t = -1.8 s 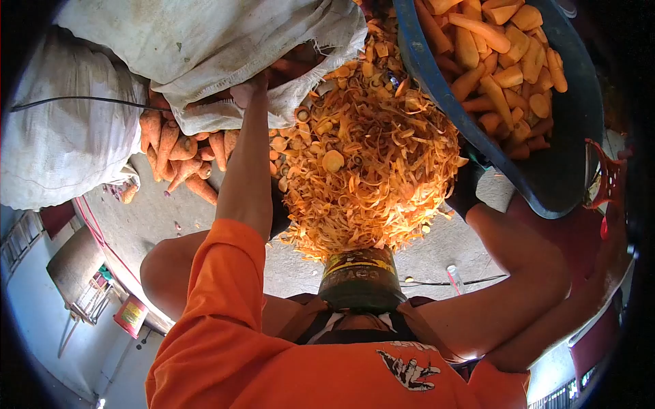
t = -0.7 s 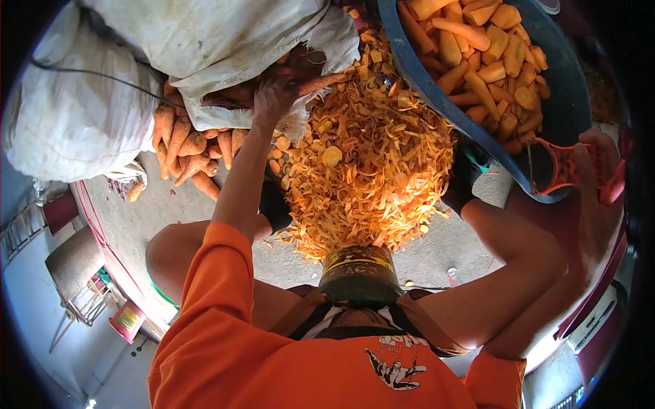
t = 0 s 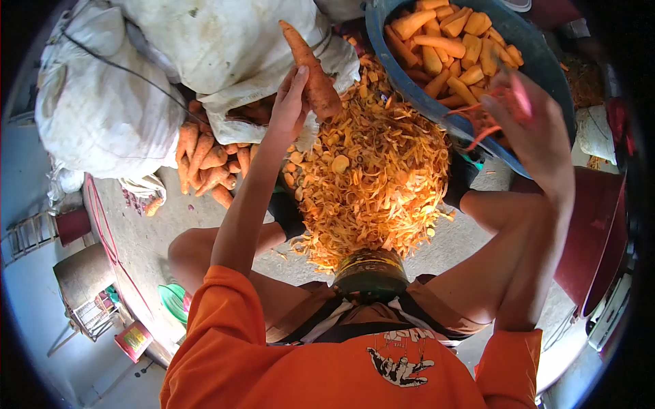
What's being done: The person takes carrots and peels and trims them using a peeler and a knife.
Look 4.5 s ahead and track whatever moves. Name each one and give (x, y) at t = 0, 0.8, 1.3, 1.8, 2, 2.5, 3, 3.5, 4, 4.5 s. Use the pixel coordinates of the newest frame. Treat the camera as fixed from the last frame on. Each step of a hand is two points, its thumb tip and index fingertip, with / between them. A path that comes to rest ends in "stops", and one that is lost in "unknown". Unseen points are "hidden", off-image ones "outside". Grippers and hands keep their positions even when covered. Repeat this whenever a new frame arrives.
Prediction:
orange-red Y-shaped peeler: (489, 115) (361, 175) (389, 158) (343, 201) (316, 226) (309, 233) (348, 169) (381, 114) (368, 149) (304, 258)
pink-handled knife: (518, 92) (364, 133) (376, 121) (389, 193) (345, 222) (341, 237) (381, 155) (420, 101) (409, 136) (338, 263)
long tapered carrot: (312, 75) (299, 162) (291, 199) (308, 202) (310, 230) (299, 230) (309, 230) (302, 222) (296, 219) (291, 225)
left hand: (304, 68)/(312, 63) (301, 184)/(285, 162) (294, 208)/(277, 184) (297, 171)/(326, 163) (306, 179)/(332, 173) (297, 182)/(322, 174) (304, 196)/(321, 168) (296, 196)/(321, 177) (287, 189)/(313, 168) (286, 192)/(311, 159)
right hand: (492, 97)/(497, 86) (355, 159)/(357, 127) (382, 137)/(388, 121) (333, 204)/(337, 179) (327, 226)/(314, 200) (317, 215)/(317, 189) (347, 161)/(358, 138) (377, 103)/(394, 90) (342, 147)/(361, 130) (307, 246)/(298, 232)

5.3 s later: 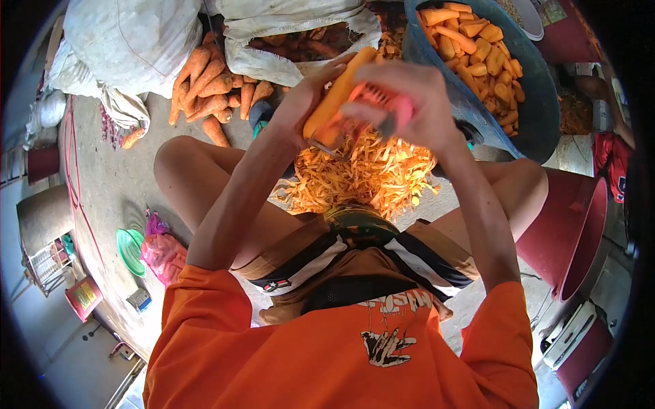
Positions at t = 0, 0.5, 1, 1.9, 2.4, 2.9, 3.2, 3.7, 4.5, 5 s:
orange-red Y-shaped peeler: (358, 105) (382, 87) (407, 51) (421, 36) (422, 34) (386, 75) (424, 31) (398, 58) (420, 42) (359, 105)
pink-handled knife: (398, 115) (416, 86) (434, 42) (450, 36) (462, 36) (427, 85) (461, 34) (434, 58) (459, 47) (397, 116)
left hand: (342, 60)/(361, 56) (347, 66)/(365, 65) (348, 65)/(366, 66) (346, 68)/(360, 68) (344, 66)/(360, 66) (345, 58)/(362, 60) (347, 62)/(362, 62) (340, 63)/(355, 64) (349, 63)/(366, 68) (345, 52)/(367, 61)
right hand: (356, 97)/(363, 76) (374, 77)/(383, 61) (402, 42)/(413, 34) (423, 28)/(428, 25) (414, 32)/(419, 28) (385, 66)/(391, 54) (412, 31)/(419, 21) (386, 57)/(396, 43) (418, 31)/(420, 38) (367, 80)/(372, 67)

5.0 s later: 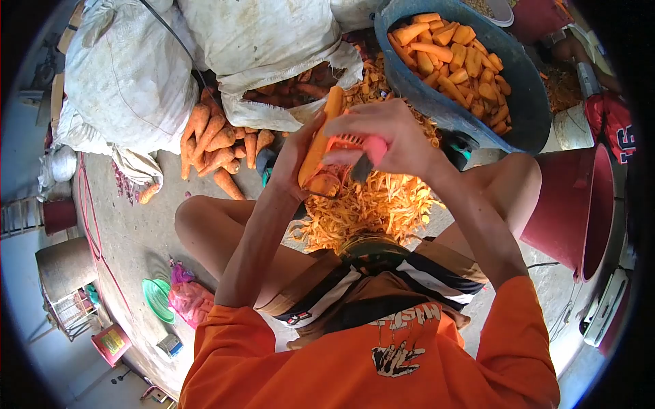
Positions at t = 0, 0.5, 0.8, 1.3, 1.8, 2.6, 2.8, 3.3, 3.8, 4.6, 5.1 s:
orange-red Y-shaped peeler: (338, 153) (364, 100) (343, 146) (407, 59) (380, 105) (354, 142) (375, 124) (500, 46) (527, 52) (497, 50) (472, 43)
pink-handled knife: (372, 155) (393, 91) (376, 144) (437, 48) (383, 75) (340, 114) (366, 95) (530, 43) (563, 66) (526, 42) (507, 37)
long tapered carrot: (319, 141) (330, 149) (322, 144) (324, 145) (290, 112) (308, 116) (336, 171) (357, 124) (410, 31) stops
thick split carrot: hidden hidden hidden hidden hidden hidden hidden hidden hidden (325, 90) (318, 79)
left hand: (320, 106)/(342, 107) (327, 122)/(340, 112) (325, 113)/(346, 113) (315, 131)/(338, 137) (268, 103)/(267, 91) (320, 127)/(310, 111) (324, 192)/(336, 156) (356, 96)/(370, 108) (354, 101)/(345, 97) (319, 92)/(322, 88) (319, 81)/(307, 69)
right hand: (339, 131)/(342, 116) (361, 98)/(364, 84) (348, 121)/(350, 108) (404, 49)/(411, 49) (369, 93)/(378, 82) (341, 125)/(353, 114) (367, 106)/(380, 103) (500, 33)/(499, 38) (538, 48)/(535, 50) (497, 34)/(500, 36) (477, 29)/(477, 28)

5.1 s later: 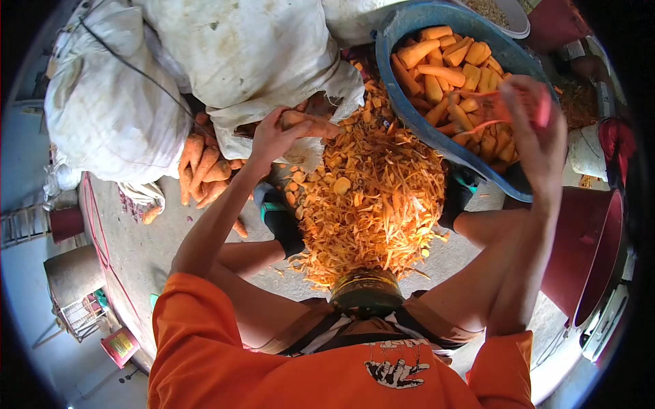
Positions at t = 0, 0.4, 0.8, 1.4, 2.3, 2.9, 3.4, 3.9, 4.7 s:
orange-red Y-shaped peeler: (496, 108) (378, 207) (357, 222) (384, 178) (379, 136) (321, 250) (358, 177) (379, 144) (380, 170)
pink-handled knife: (543, 107) (377, 168) (355, 183) (417, 161) (413, 120) (352, 254) (390, 166) (427, 136) (427, 162)
thick split carrot: (308, 125) (296, 178) (315, 199) (295, 212) (314, 233) (310, 230) (316, 230) (310, 232) (306, 254)
left hand: (309, 130)/(296, 112) (296, 174)/(306, 159) (331, 214)/(324, 194) (274, 190)/(305, 176) (305, 206)/(332, 194) (305, 197)/(331, 186) (309, 201)/(332, 188) (304, 202)/(327, 188) (302, 224)/(323, 201)
right hand: (507, 91)/(506, 86) (370, 192)/(387, 174) (350, 205)/(366, 186) (362, 184)/(372, 162) (373, 133)/(390, 122) (319, 245)/(322, 230) (352, 179)/(357, 158) (367, 143)/(380, 134) (364, 170)/(373, 150)

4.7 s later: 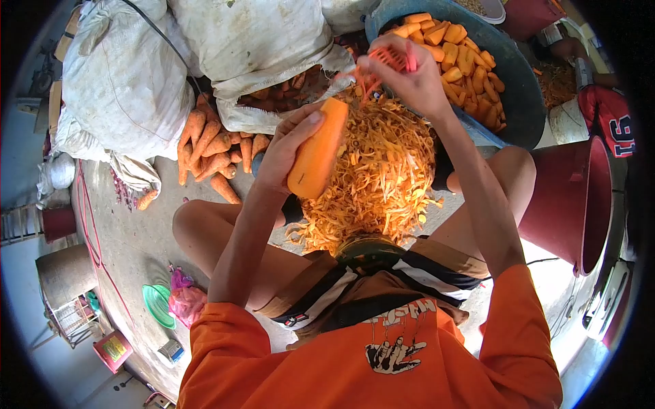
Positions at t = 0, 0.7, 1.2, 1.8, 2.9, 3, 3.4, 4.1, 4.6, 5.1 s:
orange-red Y-shaped peeler: (377, 66) (374, 70) (330, 145) (375, 62) (375, 66) (361, 83) (359, 93) (366, 76) (337, 130) (370, 69)
pink-handled knife: (410, 57) (408, 61) (363, 154) (410, 57) (408, 56) (398, 77) (394, 83) (401, 67) (372, 117) (403, 58)
right hand: (365, 63)/(370, 56) (355, 72)/(361, 65) (334, 122)/(341, 107) (358, 71)/(360, 60) (365, 72)/(371, 57) (352, 82)/(356, 65) (345, 105)/(350, 86) (356, 76)/(358, 69) (334, 132)/(338, 114) (362, 66)/(362, 58)

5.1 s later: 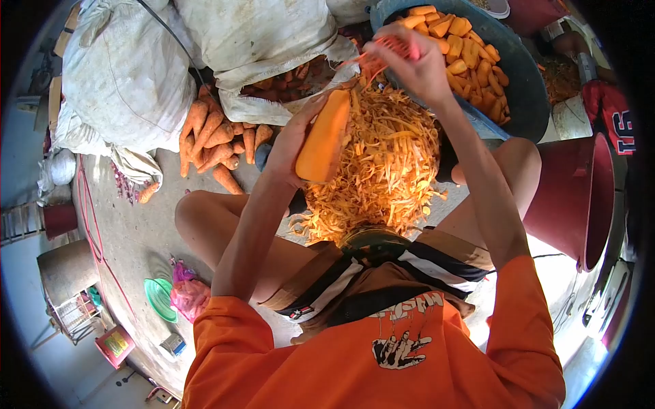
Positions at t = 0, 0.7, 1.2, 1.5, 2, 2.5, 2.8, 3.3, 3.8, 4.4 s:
orange-red Y-shaped peeler: (379, 56) (375, 68) (341, 99) (341, 101) (340, 118) (376, 56) (365, 79) (405, 56) (362, 133) (362, 123)
pink-handled knife: (412, 46) (408, 60) (369, 69) (372, 77) (372, 103) (406, 47) (394, 70) (431, 43) (354, 101) (349, 92)
thick split carrot: (323, 137) (326, 140) (319, 120) (322, 119) (324, 133) (325, 129) (326, 130) (326, 117) (320, 101) (355, 170)
left hand: (322, 100)/(339, 96) (322, 101)/(339, 95) (311, 90)/(332, 83) (313, 85)/(335, 80) (320, 95)/(339, 93) (317, 98)/(339, 99) (313, 100)/(335, 98) (345, 132)/(330, 103) (333, 106)/(330, 95) (342, 171)/(362, 167)
right hand: (371, 53)/(371, 45) (364, 63)/(366, 56) (335, 98)/(336, 81) (336, 102)/(341, 82) (338, 113)/(347, 99) (365, 56)/(370, 45) (355, 79)/(364, 73) (397, 51)/(404, 43) (356, 116)/(364, 106) (354, 103)/(366, 99)

